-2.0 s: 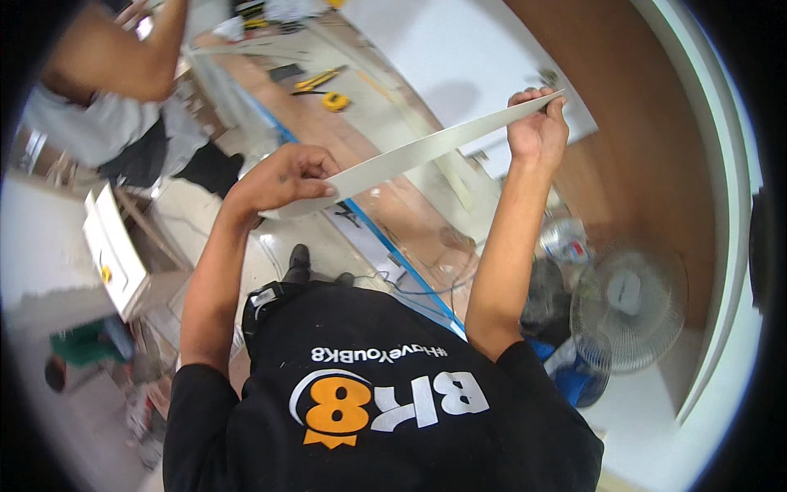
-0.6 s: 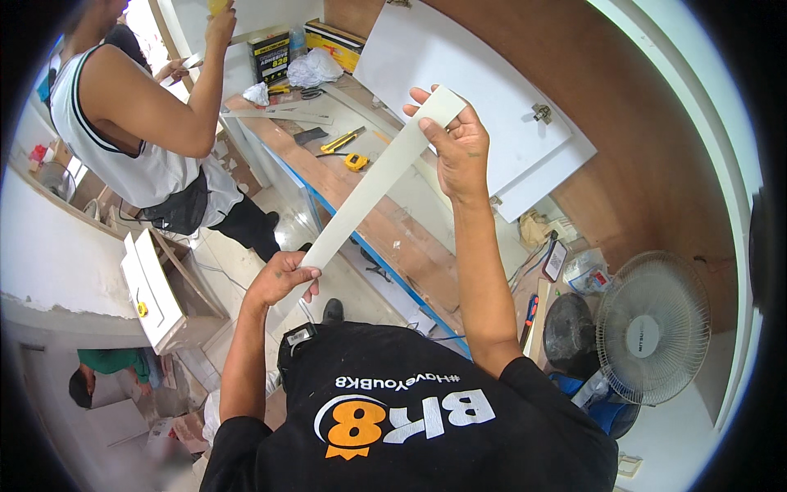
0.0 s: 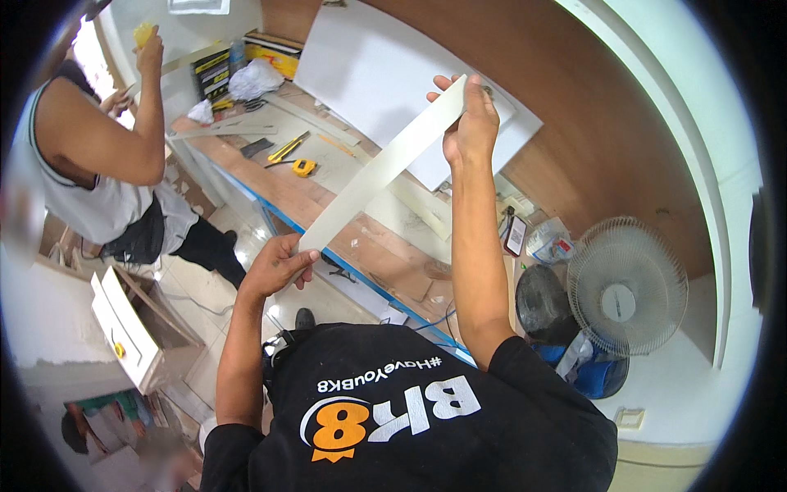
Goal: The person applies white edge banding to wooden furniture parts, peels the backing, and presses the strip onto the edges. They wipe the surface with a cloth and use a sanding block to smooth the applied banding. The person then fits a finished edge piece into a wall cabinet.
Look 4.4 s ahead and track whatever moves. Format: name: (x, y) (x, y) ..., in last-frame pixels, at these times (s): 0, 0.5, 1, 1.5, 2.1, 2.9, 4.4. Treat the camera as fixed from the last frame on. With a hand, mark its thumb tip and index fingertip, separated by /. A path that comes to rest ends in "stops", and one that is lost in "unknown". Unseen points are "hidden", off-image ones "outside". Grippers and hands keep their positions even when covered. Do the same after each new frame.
white edge banding strip: (366, 184) (404, 174) (420, 180) (439, 191) (383, 201) (361, 182) (336, 235)
left hand: (317, 255)/(314, 259) (340, 245)/(339, 249) (393, 230)/(395, 232) (391, 257)/(396, 259) (311, 271)/(316, 271) (269, 230)/(271, 244) (253, 186)/(250, 170)
right hand: (468, 77)/(456, 80) (455, 124)/(473, 99) (426, 162)/(429, 143) (499, 121)/(489, 113) (524, 97)/(512, 86) (521, 116)/(514, 110) (438, 304)/(442, 298)

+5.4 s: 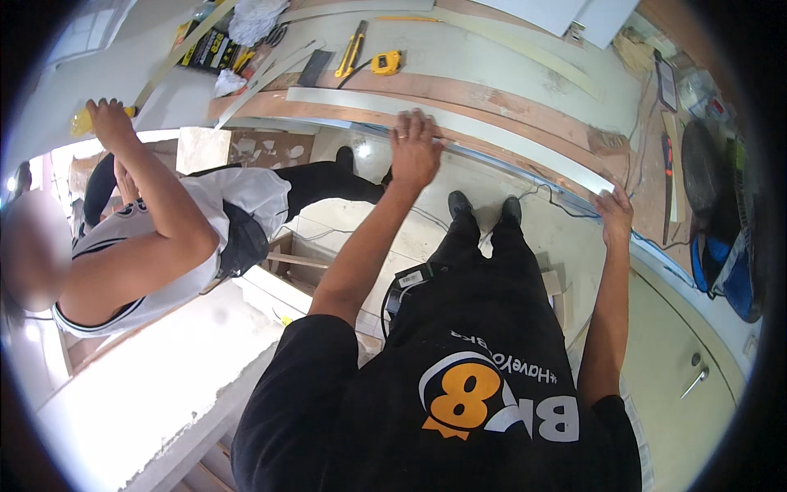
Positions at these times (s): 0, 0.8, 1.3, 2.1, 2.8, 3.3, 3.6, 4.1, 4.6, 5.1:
white edge banding strip: (461, 124) (462, 123) (470, 121) (553, 108) (547, 102) (446, 120) (438, 114) stops
left hand: (442, 141)/(428, 117) (443, 142)/(432, 117) (427, 121)/(428, 97) (371, 86)/(370, 83) (359, 72)/(362, 63) (422, 112)/(415, 100) (399, 106)/(381, 84) (367, 116)/(350, 101) (425, 133)/(410, 109) (383, 82)/(360, 70)
right hand: (602, 192)/(609, 178) (606, 189)/(611, 182) (622, 184)/(624, 173) (658, 208)/(666, 198) (670, 183)/(673, 179) (595, 171)/(596, 168) (599, 177)/(600, 176) (606, 172)/(606, 169) (596, 166)/(597, 164) (589, 167)/(594, 165)

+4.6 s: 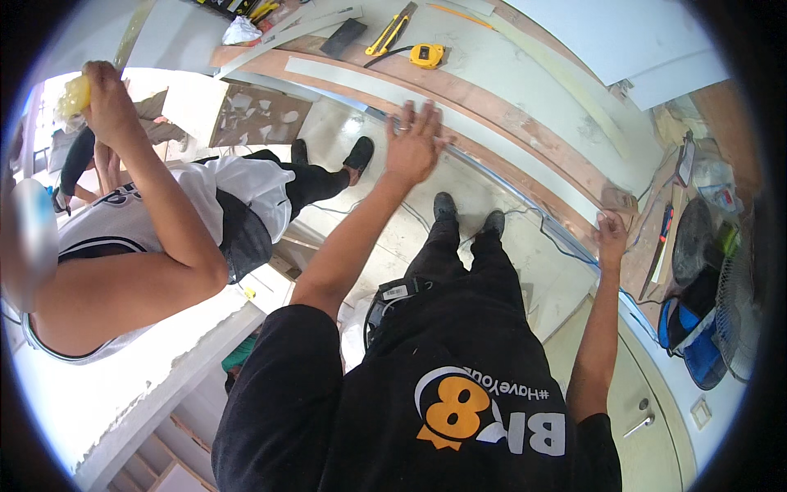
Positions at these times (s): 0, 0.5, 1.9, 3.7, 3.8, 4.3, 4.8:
white edge banding strip: (457, 123) (455, 123) (488, 142) (476, 139) stops
dark gray sanding block: (343, 37) (343, 37) (496, 138) (533, 181) (541, 187) (451, 122) (443, 114)
left hand: (446, 140)/(436, 110) (417, 74)/(394, 54) (474, 150)/(492, 136) (471, 151)/(460, 143) (477, 153)/(466, 143) (476, 146)/(467, 143) (459, 134)/(451, 132)
right hand: (600, 215)/(600, 213) (593, 214)/(597, 212) (584, 232)/(592, 221) (582, 249)/(586, 225) stops

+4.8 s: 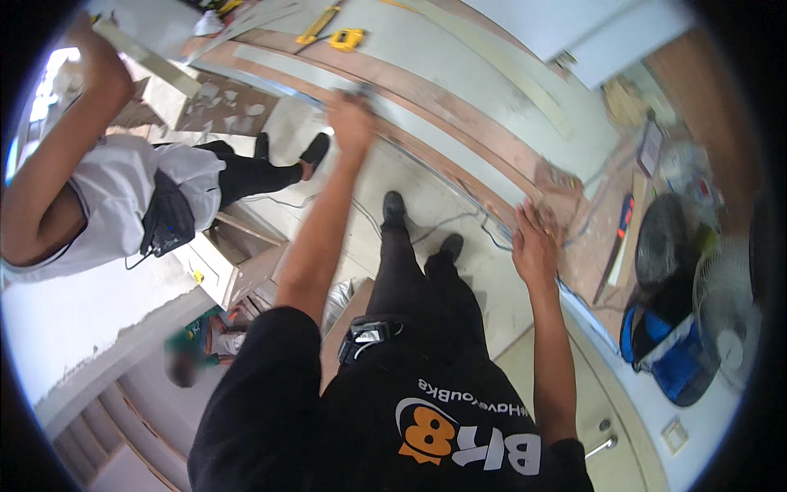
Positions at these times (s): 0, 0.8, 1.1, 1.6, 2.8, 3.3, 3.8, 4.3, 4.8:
white edge banding strip: (396, 114) (363, 99) (358, 95) (354, 95) (342, 88) (352, 95) (364, 102) (382, 110) (394, 115)
dark gray sanding block: (363, 95) (303, 66) (305, 66) (248, 55) (244, 56) (271, 55) (301, 70) (293, 66) (492, 186)
left hand: (383, 117)/(377, 116) (336, 96)/(332, 97) (309, 74)/(305, 74) (267, 61)/(264, 66) (255, 64)/(251, 66) (294, 70)/(289, 71) (312, 90)/(312, 87) (290, 93)/(295, 77) (461, 189)/(482, 178)
right hand: (518, 237)/(522, 210) (444, 187)/(449, 154) (445, 184)/(451, 155) (452, 187)/(453, 159) (452, 189)/(456, 160) (453, 187)/(454, 161) (448, 187)/(448, 159) (470, 201)/(482, 170) (501, 243)/(517, 210)

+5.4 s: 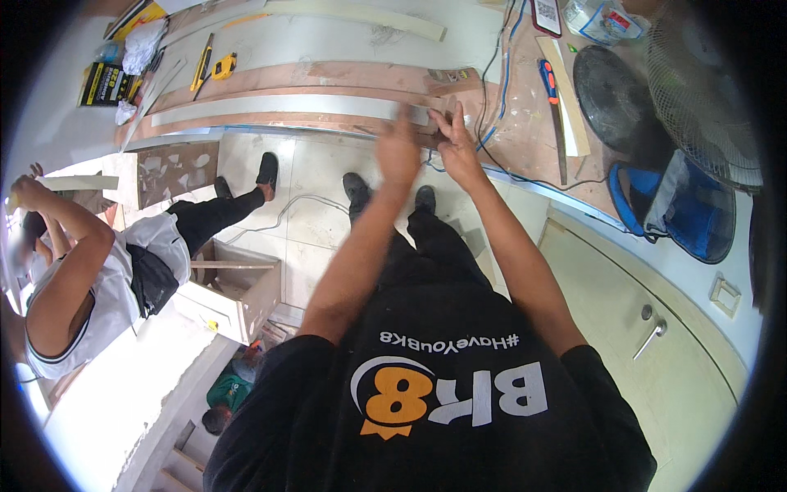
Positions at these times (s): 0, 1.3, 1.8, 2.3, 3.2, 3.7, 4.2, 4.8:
white edge banding strip: (289, 103) (309, 71) outside outside outside (188, 43) (173, 75) (308, 95)
dark gray sanding block: (405, 116) (371, 10) stops
left hand: (398, 130)/(395, 97) (293, 80)/(291, 77) outside outside outside (139, 76)/(140, 63) unknown
right hand: (443, 145)/(460, 99) (515, 48)/(514, 41) unknown

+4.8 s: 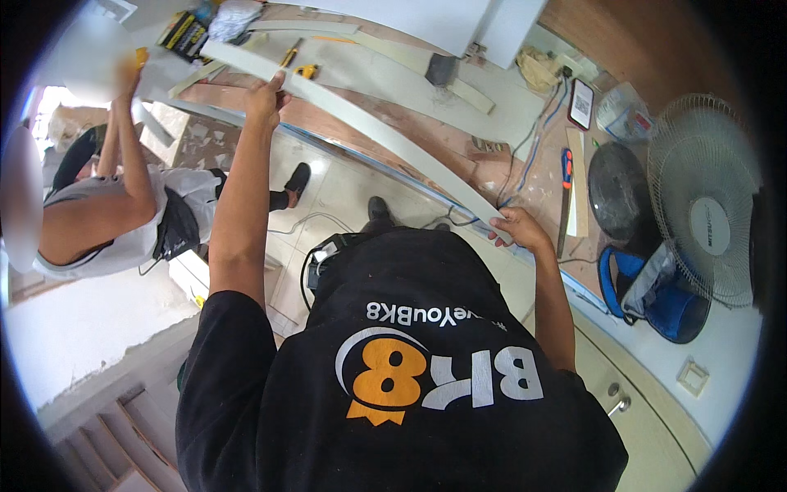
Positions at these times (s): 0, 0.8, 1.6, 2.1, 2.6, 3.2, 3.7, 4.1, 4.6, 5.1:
white edge banding strip: (369, 125) (346, 132) (326, 128) (322, 132) (327, 135) (334, 143) (340, 129) stops
white wiping cloth: (234, 20) (234, 20) (234, 20) (234, 20) (231, 16) (237, 8) (249, 52) (362, 116) (390, 132) (372, 188)
left hand: (280, 73)/(279, 81) (280, 103)/(279, 115) (215, 79)/(209, 82) (218, 63)/(210, 71) (242, 31)/(240, 21) (262, 7)/(263, 2) (284, 58)/(284, 55) (380, 96)/(381, 96) (389, 109)/(407, 113) (367, 177)/(369, 161)
right hand: (491, 221)/(491, 226) (477, 195)/(484, 192) (472, 197)/(473, 197) (452, 190)/(453, 169) (448, 187)/(453, 169) (438, 178)/(443, 166) (417, 138)/(430, 135) (396, 96)/(378, 97) (389, 108)/(392, 106) (470, 242)/(456, 218)

